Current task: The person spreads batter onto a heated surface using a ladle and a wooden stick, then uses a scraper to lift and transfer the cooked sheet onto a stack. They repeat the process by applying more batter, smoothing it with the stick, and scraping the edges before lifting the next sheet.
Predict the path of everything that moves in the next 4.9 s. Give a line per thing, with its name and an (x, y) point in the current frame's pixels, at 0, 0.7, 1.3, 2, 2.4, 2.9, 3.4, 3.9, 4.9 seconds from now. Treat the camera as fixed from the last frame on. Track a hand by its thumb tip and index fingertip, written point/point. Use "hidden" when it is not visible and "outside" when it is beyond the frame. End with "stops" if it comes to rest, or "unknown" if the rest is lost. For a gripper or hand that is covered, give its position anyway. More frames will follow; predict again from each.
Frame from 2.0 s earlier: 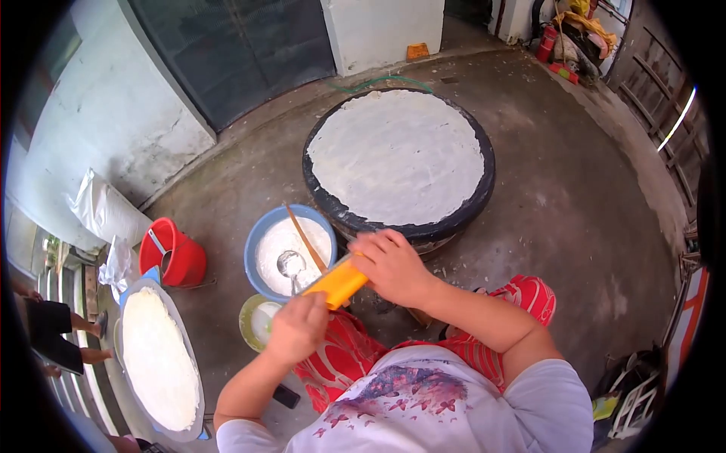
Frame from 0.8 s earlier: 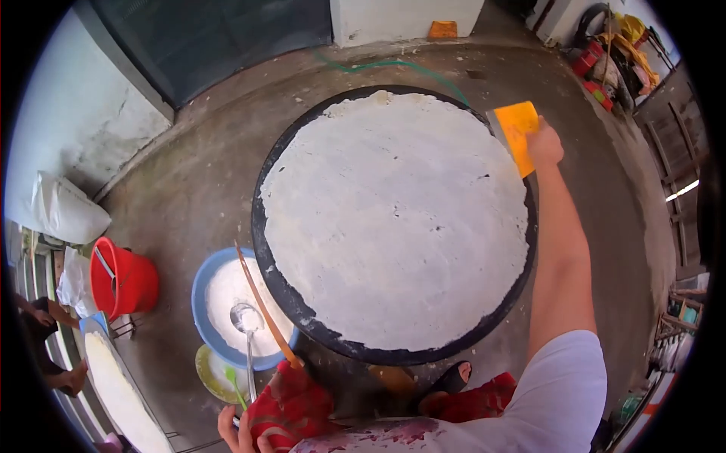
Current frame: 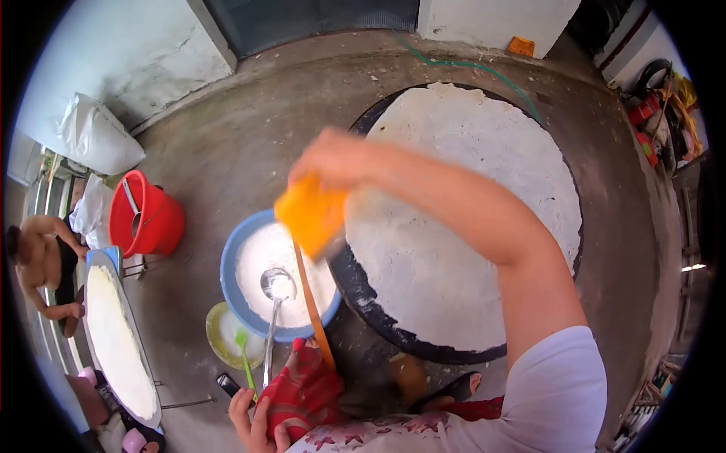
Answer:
orange scraper with metal blade: (311, 215) (408, 438) (409, 431) (418, 427) (423, 434) (450, 322) (387, 222) (373, 240) (473, 367)
thin round cooked sheet: (459, 215) (459, 215) (477, 224) (505, 241) (465, 252) (464, 257) (453, 256) (453, 256) (451, 236)
left hand: (285, 425)/(268, 399) (342, 426)/(341, 415) (436, 328)/(436, 325) (443, 359)/(463, 355) (373, 303)/(371, 288) (372, 328)/(375, 308) (363, 325)/(367, 306) (360, 327)/(367, 307) (321, 190)/(316, 191)
right hand: (324, 182)/(296, 182) (432, 441)/(433, 435) (433, 432)/(429, 427) (430, 434)/(441, 427) (442, 436)/(451, 425) (465, 329)/(484, 288) (397, 219)/(418, 180) (386, 231)/(395, 188) (484, 375)/(507, 342)

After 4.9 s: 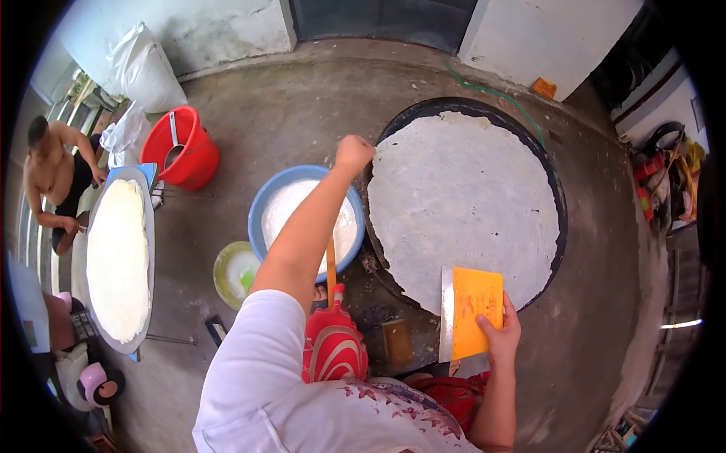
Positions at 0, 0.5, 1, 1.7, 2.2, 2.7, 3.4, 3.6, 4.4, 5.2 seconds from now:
orange scraper with metal blade: (471, 311) (470, 313) (471, 315) (489, 315) (494, 297) (250, 150) (160, 299) (241, 282) (405, 290) (414, 307)
thin round cooked sheet: (463, 208) (462, 213) (462, 213) (467, 215) (436, 164) (165, 148) (85, 294) (103, 281) (107, 281) (110, 279)
left hand: (373, 150)/(368, 152) (362, 135)/(367, 140) (261, 227)/(268, 240) (391, 208)/(376, 200) (416, 32)/(409, 14) (75, 130)/(79, 120) (117, 329)/(115, 326) (141, 316)/(139, 313) (137, 327)/(137, 326) (143, 322)/(141, 320)
right hand: (480, 318)/(500, 293) (480, 318)/(500, 293) (484, 324)/(503, 297) (507, 336)/(506, 309) (547, 246)/(590, 211) (215, 38)/(236, 33) (132, 249)/(107, 215) (219, 221)/(206, 178) (406, 251)/(412, 230) (422, 276)/(429, 258)

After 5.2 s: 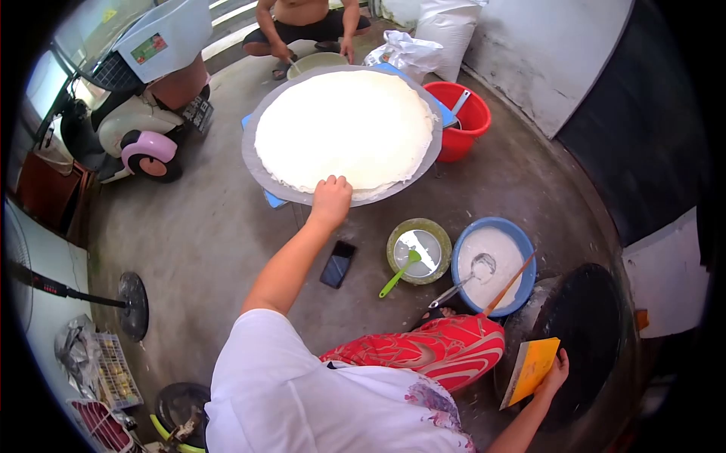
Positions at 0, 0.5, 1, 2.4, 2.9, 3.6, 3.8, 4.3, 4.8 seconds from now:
orange scraper with metal blade: (530, 370) (526, 385) (520, 383) (543, 336) (528, 319) (517, 318) (509, 298) (419, 219) (358, 175)
thin round cooked sheet: (344, 133) (346, 132) (355, 163) (339, 144) (338, 139) stops
round grey tray with stack of sheets: (343, 136) (343, 136) (358, 165) (345, 152) stops
left hand: (344, 197)/(344, 193) (427, 178)/(425, 177) (396, 242)/(394, 232) (341, 226)/(338, 227) (320, 213)/(329, 218) (324, 228)/(334, 229) (360, 256)/(366, 252) (389, 232)/(381, 244) (342, 190)/(344, 197)
right hand: (555, 355)/(562, 350) (552, 372)/(559, 366) (547, 371)/(550, 364) (563, 338)/(548, 329) (548, 320)/(531, 311) (539, 318)/(523, 309) (533, 316)/(522, 305) (475, 300)/(476, 286) (497, 339)/(495, 327)

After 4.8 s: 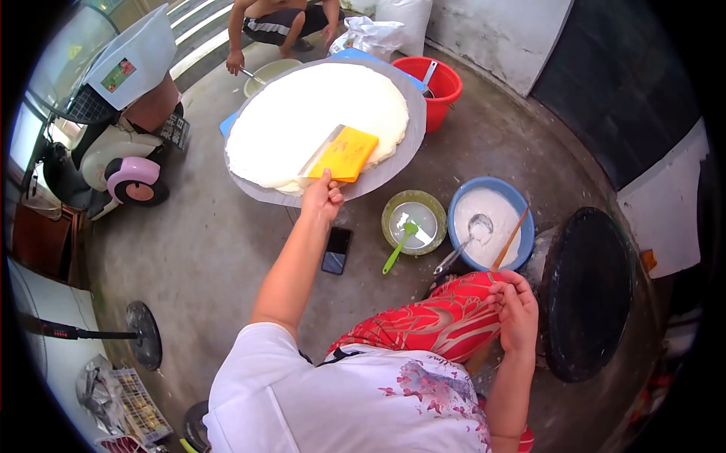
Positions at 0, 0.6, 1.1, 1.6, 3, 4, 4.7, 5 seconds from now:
long wooden spreading stick: (512, 238) (512, 238) (512, 238) (512, 238) (487, 238) (456, 229) (491, 244) (531, 254)
green silicone brush: (400, 246) (400, 246) (400, 246) (400, 246) (407, 234) (412, 227) (418, 236) (418, 236)
left hand: (327, 170)/(329, 176) (445, 170)/(519, 218) (538, 256)/(622, 374) (416, 254)/(426, 265) (405, 263)/(398, 249) (394, 247)/(387, 248) (421, 248)/(415, 247) (464, 242)/(468, 253)
right hand: (508, 285)/(503, 274) (547, 322)/(543, 314) (528, 320)/(524, 316) (487, 284)/(489, 290) (514, 271)/(514, 257) (479, 256)/(479, 253) (512, 289)/(518, 279) (529, 327)/(532, 327)

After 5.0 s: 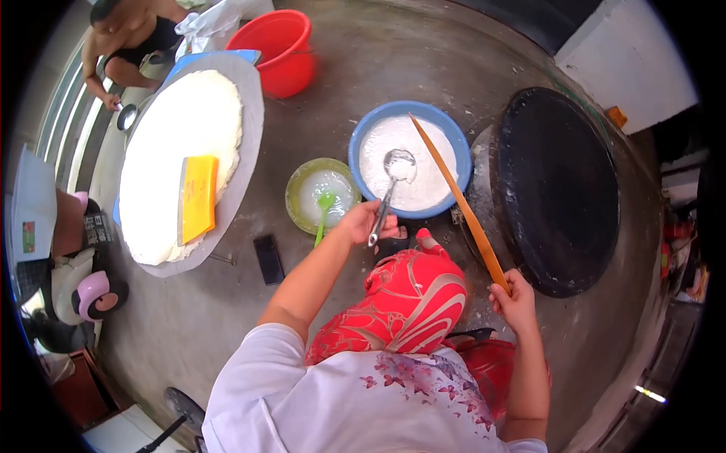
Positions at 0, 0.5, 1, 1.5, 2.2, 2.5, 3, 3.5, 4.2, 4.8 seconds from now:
long wooden spreading stick: (461, 200) (521, 200) (523, 213) (518, 215) (522, 213) (524, 209) (527, 201) (530, 220) (519, 223) (554, 217)
metal ladle: (390, 188) (398, 194) (387, 185) (386, 170) (408, 156) (380, 171) (410, 188) (410, 155) (388, 178) (507, 109)
left hand: (380, 202)/(391, 213) (381, 210)/(377, 209) (381, 209)/(376, 210) (379, 200)/(376, 199) (398, 196)/(392, 197) (375, 205)/(369, 201) (398, 209)/(408, 217) (399, 201)/(409, 205) (376, 218)/(385, 219) (518, 155)/(523, 152)
right hand: (493, 286)/(498, 285) (524, 297)/(518, 297) (525, 308)/(520, 308) stops

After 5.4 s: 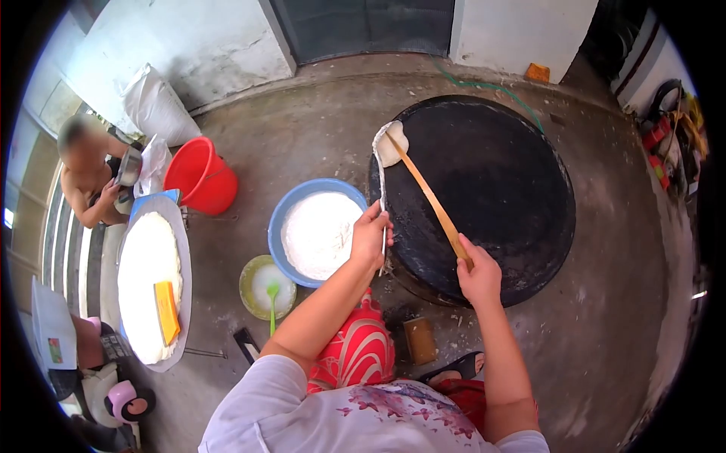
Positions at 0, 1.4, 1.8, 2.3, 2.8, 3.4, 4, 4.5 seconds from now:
long wooden spreading stick: (430, 196) (416, 186) (433, 169) (460, 154) (453, 159) (452, 159) (506, 154) (495, 145)
metal ladle: (381, 181) (334, 175) (312, 248) (317, 257) stops
left hand: (386, 214)/(388, 201) (321, 209)/(340, 199) (303, 271)/(316, 264) (311, 278)/(321, 270) stops
right hand: (464, 262)/(465, 237) (461, 235)/(458, 214) (471, 222)/(469, 201) (474, 205)/(477, 187) (481, 204)/(481, 185) (479, 207)/(484, 185) (502, 201)/(512, 182) (503, 195)/(514, 176)

